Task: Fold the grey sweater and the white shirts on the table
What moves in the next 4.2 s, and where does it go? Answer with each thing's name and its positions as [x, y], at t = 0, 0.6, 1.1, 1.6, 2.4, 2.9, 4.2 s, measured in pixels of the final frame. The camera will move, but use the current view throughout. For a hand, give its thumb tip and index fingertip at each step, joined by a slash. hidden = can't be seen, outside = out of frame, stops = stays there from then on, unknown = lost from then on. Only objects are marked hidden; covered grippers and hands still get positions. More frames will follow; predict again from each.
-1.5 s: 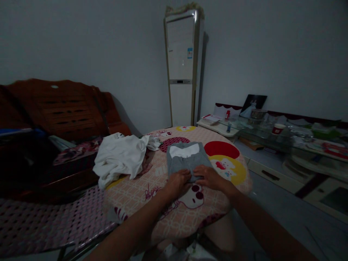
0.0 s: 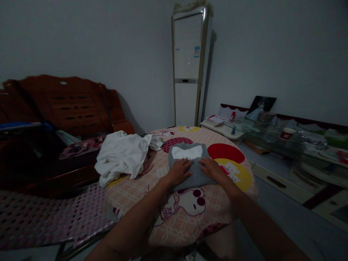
grey sweater with white collar: [190, 165] [191, 168] [192, 169] [193, 169] [194, 173] [194, 176] [189, 163]
left hand: [191, 173]/[192, 162] [169, 149]/[168, 148] [175, 143]/[173, 143] [172, 161]/[177, 154] [182, 158]/[185, 156] [182, 160]/[186, 157] [167, 152]/[169, 153]
right hand: [203, 167]/[200, 164] [206, 148]/[208, 147] [202, 141]/[204, 141] [216, 155]/[214, 156] [207, 149]/[207, 153] [200, 159]/[197, 156] [185, 159]/[183, 154]

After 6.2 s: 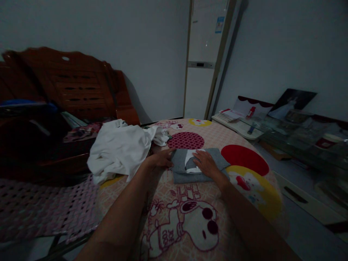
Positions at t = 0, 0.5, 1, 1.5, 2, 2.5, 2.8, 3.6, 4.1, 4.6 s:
left hand: [173, 165]/[176, 150] [193, 162]/[193, 153] [192, 162]/[193, 154] [189, 158]/[193, 157] [190, 155]/[193, 156] [198, 166]/[198, 155] [195, 162]/[197, 153] [178, 153]/[173, 153] [180, 152]/[176, 151] [180, 152]/[178, 153]
right hand: [194, 160]/[191, 155] [202, 153]/[198, 146] [206, 157]/[203, 152] [211, 158]/[207, 157] [212, 158]/[209, 159] [211, 157]/[207, 158] [213, 155]/[209, 154] [215, 154]/[217, 154] [215, 154]/[217, 153] [215, 153]/[217, 151]

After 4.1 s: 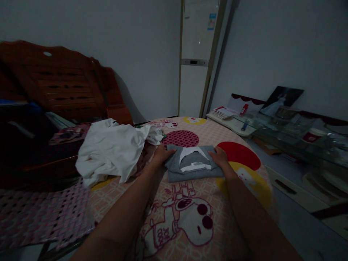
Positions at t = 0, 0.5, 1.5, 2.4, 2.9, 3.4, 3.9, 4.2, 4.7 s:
grey sweater with white collar: [194, 162] [194, 161] [199, 154] [232, 142] [236, 145] stops
left hand: [175, 150]/[171, 150] [174, 151]/[173, 151] [176, 147]/[175, 146] [177, 150]/[177, 148] [167, 145]/[169, 145] [146, 142]/[150, 135] [150, 139]/[152, 140] [142, 140]/[146, 134] [143, 139]/[147, 136]
right hand: [209, 152]/[211, 151] [210, 151]/[212, 148] [203, 143]/[207, 144] [242, 137]/[244, 139] [209, 148]/[209, 145] [204, 154]/[203, 152] stops

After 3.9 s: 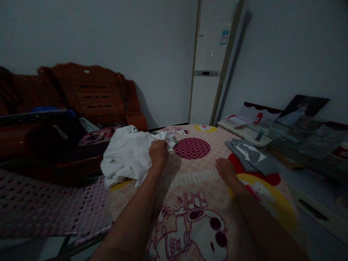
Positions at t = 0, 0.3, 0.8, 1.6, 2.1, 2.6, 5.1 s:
white shirt with black lettering: [132, 154] [132, 153] [131, 152] [154, 164] [156, 167] [200, 169] [207, 164]
left hand: [165, 145]/[167, 146] [158, 146]/[161, 140] [158, 145]/[162, 142] [201, 164]/[207, 165] [207, 165]/[211, 164] [196, 164]/[191, 169] [191, 170]/[198, 165]
right hand: [217, 164]/[215, 161] [217, 164]/[215, 162] [217, 164]/[215, 162] [210, 165]/[209, 158] [207, 167]/[201, 162] unknown

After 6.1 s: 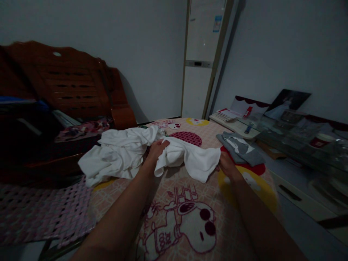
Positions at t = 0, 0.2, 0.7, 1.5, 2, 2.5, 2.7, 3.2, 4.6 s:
white shirt with black lettering: [189, 157] [186, 161] [183, 169] [180, 172] [186, 170] [199, 167] [198, 167] [198, 172] [195, 164]
left hand: [170, 142]/[168, 146] [181, 154]/[182, 155] [173, 145]/[170, 149] [181, 153]/[173, 157] [183, 150]/[181, 157] [194, 156]/[192, 149] [198, 156]/[196, 146] [197, 158]/[196, 153] [170, 141]/[169, 141]
right hand: [212, 153]/[208, 154] [207, 161]/[202, 152] [206, 169]/[194, 161] [187, 165]/[185, 160] [204, 153]/[204, 155] [217, 148]/[216, 150] [211, 152]/[211, 149] [209, 156]/[206, 152] [220, 151]/[219, 150]

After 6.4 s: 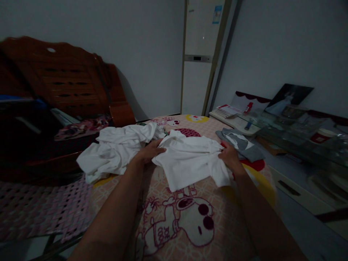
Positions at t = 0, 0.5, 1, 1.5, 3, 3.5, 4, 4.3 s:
white shirt with black lettering: [191, 158] [192, 155] [190, 151] [190, 148] [190, 164] [192, 164] [193, 164] [190, 163]
left hand: [167, 152]/[169, 144] [180, 153]/[180, 153] [187, 174]/[190, 168] [172, 161]/[179, 159] unknown

